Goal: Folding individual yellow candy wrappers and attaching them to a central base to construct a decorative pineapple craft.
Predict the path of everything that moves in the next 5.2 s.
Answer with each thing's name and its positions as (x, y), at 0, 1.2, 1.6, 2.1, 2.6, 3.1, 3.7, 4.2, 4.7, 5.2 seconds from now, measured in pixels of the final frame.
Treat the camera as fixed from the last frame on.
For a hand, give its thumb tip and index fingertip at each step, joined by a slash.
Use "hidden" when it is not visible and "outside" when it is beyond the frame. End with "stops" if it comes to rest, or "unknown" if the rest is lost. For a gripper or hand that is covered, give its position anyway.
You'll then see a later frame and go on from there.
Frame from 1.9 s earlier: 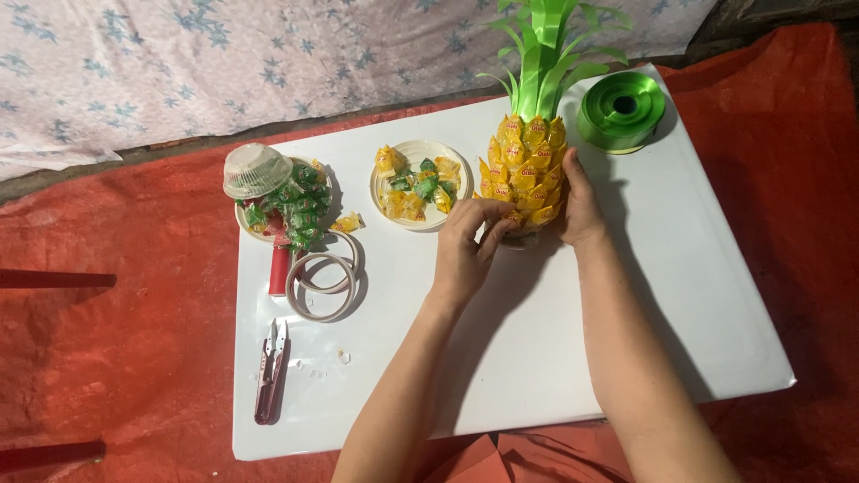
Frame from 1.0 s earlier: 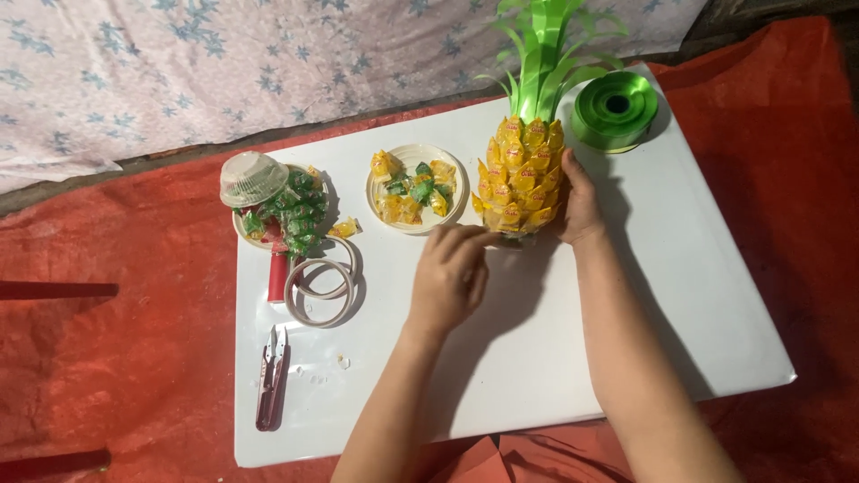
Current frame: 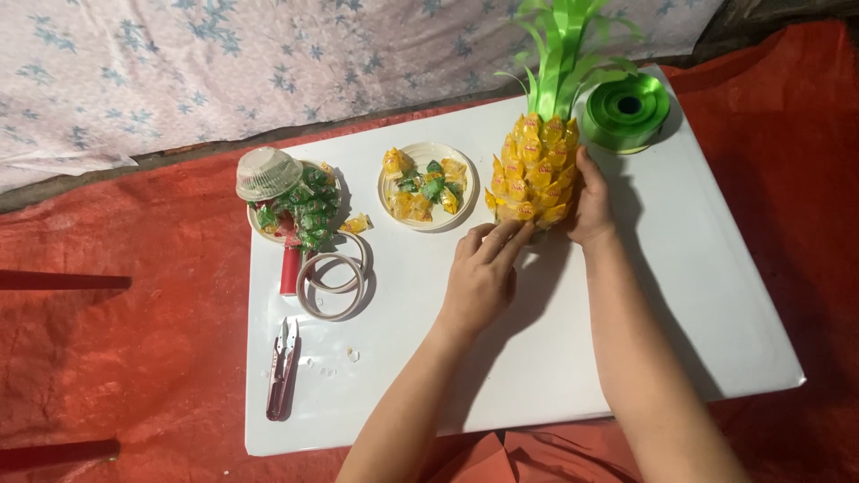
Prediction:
yellow candy pineapple with green ribbon leaves: (540, 153) (540, 152) (551, 162) (560, 164) (555, 159) (544, 154) (556, 159) (557, 165) (596, 158) (589, 150)
left hand: (500, 257)/(525, 228) (500, 251)/(533, 231) (453, 250)/(480, 241) (474, 256)/(509, 238) (484, 257)/(510, 237) (498, 255)/(528, 229) (494, 249)/(524, 234) (487, 270)/(502, 256) (490, 273)/(515, 225) (494, 279)/(525, 227)
right hand: (581, 143)/(546, 131) (582, 143)/(550, 131) (598, 157)/(570, 137) (607, 151)/(562, 132) (610, 138)/(561, 122) (591, 141)/(551, 128) (615, 136)/(572, 122) (610, 139)/(573, 122) (651, 149)/(623, 113) (614, 157)/(645, 109)

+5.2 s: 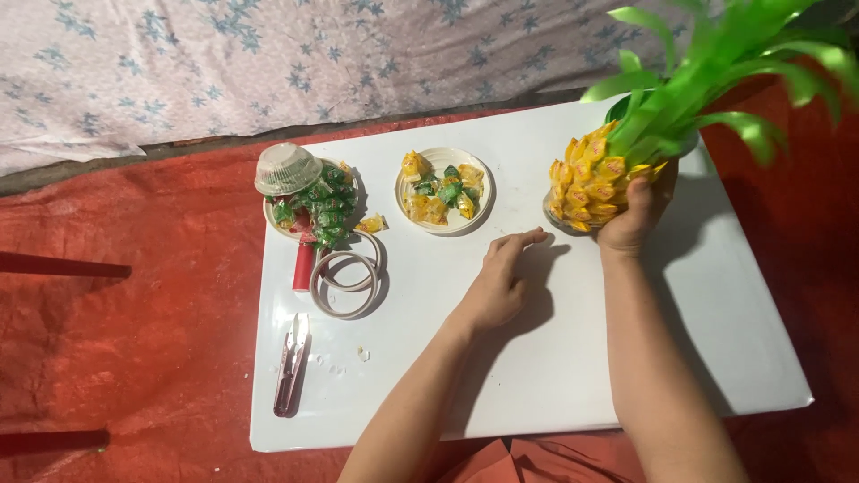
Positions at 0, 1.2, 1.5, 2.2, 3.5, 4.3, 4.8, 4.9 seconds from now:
yellow candy pineapple with green ribbon leaves: (615, 164) (595, 165) stops
yellow candy wrapper: (413, 165) (413, 165) (413, 165) (411, 175) (432, 176) (453, 202) (468, 223) (474, 225)
left hand: (510, 286)/(544, 236) (402, 178)/(387, 153) (418, 167)/(395, 144) (405, 182)/(401, 172) (431, 184)/(438, 175) (444, 193)/(448, 185) (461, 212)/(474, 173) (470, 225)/(483, 184)
right hand: (640, 172)/(671, 127) (636, 157)/(668, 137) (672, 248)/(626, 267) (517, 228)/(513, 256) (507, 215)/(505, 242) (510, 212)/(506, 239) (494, 213)/(482, 224) (486, 217)/(476, 226)

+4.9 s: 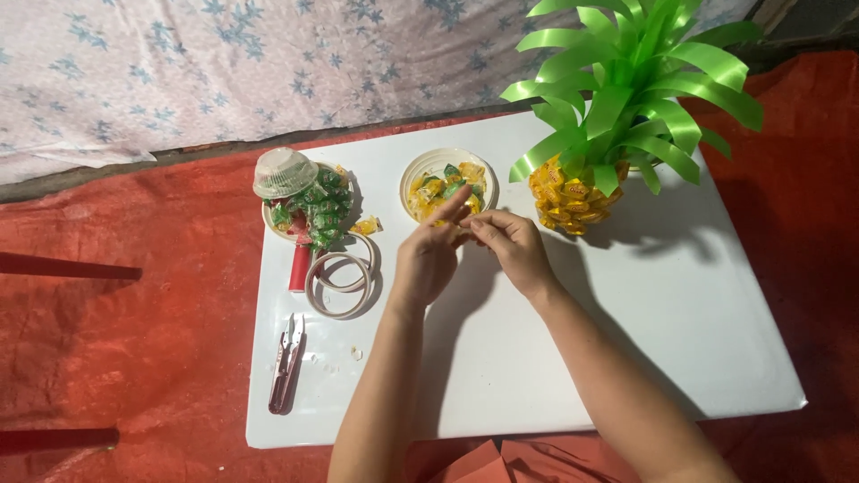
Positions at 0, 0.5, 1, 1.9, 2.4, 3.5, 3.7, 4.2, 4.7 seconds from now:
left hand: (456, 227)/(470, 186) (447, 222)/(454, 216) (464, 233)/(464, 228) (464, 233)/(465, 233) (441, 215)/(444, 218) (446, 215)/(449, 217) (447, 217)/(448, 220) (455, 221)/(456, 224) (465, 223)/(463, 227)

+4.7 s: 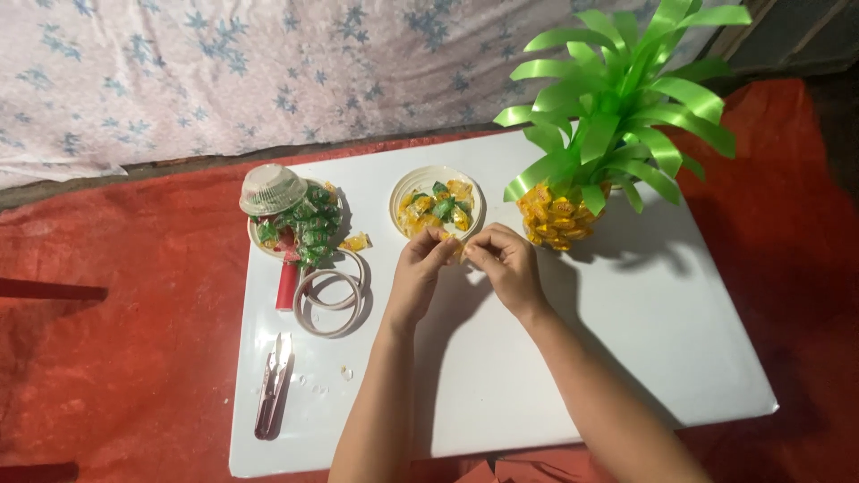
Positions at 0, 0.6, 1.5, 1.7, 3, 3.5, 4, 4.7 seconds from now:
yellow candy pineapple with green ribbon leaves: (569, 186) (569, 186) (604, 184) (603, 188) (529, 216) (520, 221) (525, 219) (538, 213)
yellow candy wrapper: (455, 246) (440, 237) (516, 228) (520, 240) (502, 216) hidden hidden (448, 240)
left hand: (457, 240)/(454, 244) (428, 230)/(434, 228) (504, 221)/(517, 221) (505, 232)/(517, 231) (517, 212)/(510, 201) (506, 217)/(506, 213) (523, 215)/(518, 217) (459, 258)/(457, 220)
right hand: (465, 247)/(465, 255) (628, 219)/(644, 213) (606, 187)/(629, 147) (621, 180)/(633, 149) (502, 228)/(532, 182) (493, 233)/(521, 190) (510, 227)/(538, 186) (566, 194)/(554, 162)

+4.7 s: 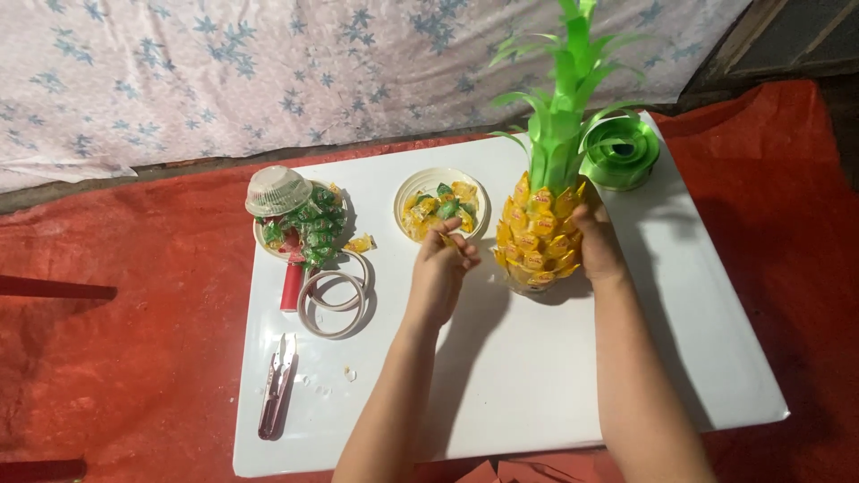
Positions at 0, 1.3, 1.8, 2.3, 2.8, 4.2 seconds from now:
yellow candy wrapper: (452, 243) (474, 244) (509, 256) (524, 253) stops
left hand: (464, 261)/(461, 223) (468, 245)/(468, 237) (509, 260)/(507, 250) (527, 259)/(526, 252) stops
right hand: (572, 197)/(559, 165) (599, 181)/(554, 169) (596, 176)/(544, 170) (590, 174)/(545, 167) stops

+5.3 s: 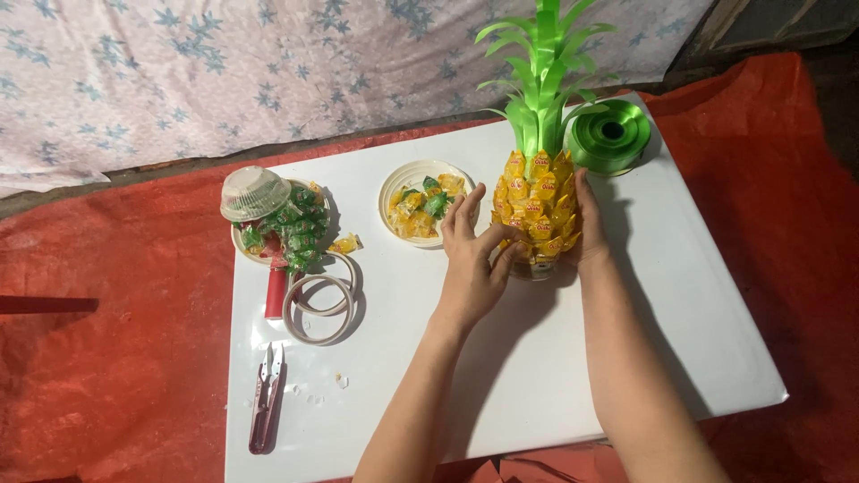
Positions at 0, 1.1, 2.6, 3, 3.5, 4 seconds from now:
left hand: (521, 244)/(517, 240) (491, 253)/(501, 247) (511, 305)/(531, 264) (492, 315)/(524, 267) (482, 302)/(501, 265) (465, 298)/(488, 264)

